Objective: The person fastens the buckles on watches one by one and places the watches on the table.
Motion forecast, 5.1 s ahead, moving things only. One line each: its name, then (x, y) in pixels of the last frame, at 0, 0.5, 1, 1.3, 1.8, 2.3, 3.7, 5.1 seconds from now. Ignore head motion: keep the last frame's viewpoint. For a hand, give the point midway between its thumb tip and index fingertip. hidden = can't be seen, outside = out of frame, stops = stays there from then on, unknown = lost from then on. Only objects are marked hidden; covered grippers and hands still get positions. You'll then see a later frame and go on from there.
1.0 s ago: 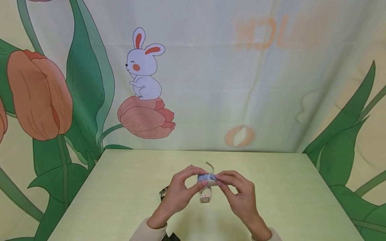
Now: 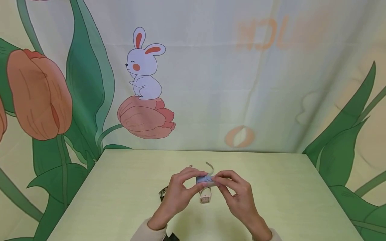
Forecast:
blue wristwatch: (206, 181) (208, 181) (208, 184) (210, 182) (213, 182) (214, 183) (239, 184) (241, 196)
left hand: (202, 173) (202, 173) (203, 173) (203, 170) (204, 171) (204, 171) (226, 174) (228, 184)
right hand: (208, 175) (209, 173) (209, 174) (210, 171) (212, 171) (214, 172) (234, 172) (235, 182)

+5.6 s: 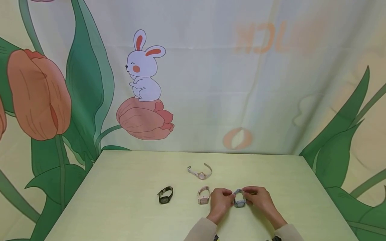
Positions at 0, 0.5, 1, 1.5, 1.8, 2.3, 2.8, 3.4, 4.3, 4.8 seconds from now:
white-strap round wristwatch: (201, 175) (201, 175) (201, 175) (201, 175) (201, 175) (201, 175) (206, 177) (203, 179) (202, 181) (202, 182)
left hand: (225, 186) (224, 184) (218, 175) (201, 166) (193, 164) (191, 166) (191, 165) (191, 169) stops
right hand: (234, 184) (236, 180) (231, 174) (222, 168) (216, 164) (207, 165) (203, 166) (202, 169) stops

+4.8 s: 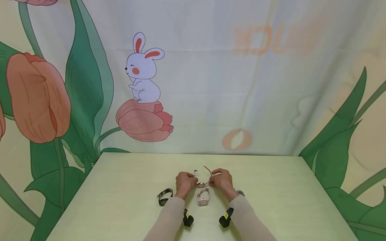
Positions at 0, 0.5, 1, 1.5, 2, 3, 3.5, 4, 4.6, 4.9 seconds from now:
white-strap round wristwatch: (202, 183) (205, 176) (207, 173) (209, 173) (209, 174) (209, 174) (208, 175) stops
left hand: (191, 173) (195, 161) (198, 156) (197, 157) (198, 159) (197, 159) (199, 161) (201, 164) stops
right hand: (204, 170) (207, 163) (209, 158) (211, 158) (212, 158) (209, 165) (208, 167) (206, 168) (205, 169) (204, 172)

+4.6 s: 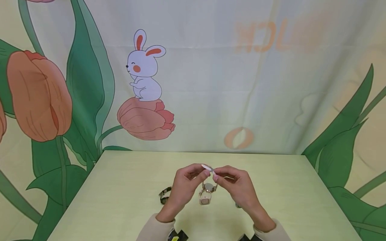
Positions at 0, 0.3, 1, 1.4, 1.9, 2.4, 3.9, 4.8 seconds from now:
left hand: (204, 165) (203, 164) (203, 165) (202, 164) (203, 166) (205, 167) (208, 170) (209, 171)

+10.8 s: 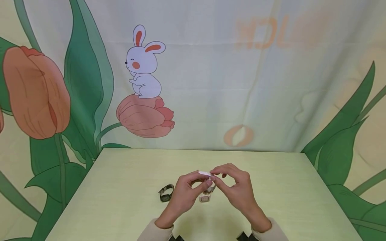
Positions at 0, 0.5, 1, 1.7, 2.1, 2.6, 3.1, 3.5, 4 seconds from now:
right hand: (205, 169) (210, 170) (213, 171) (208, 169) (208, 172) stops

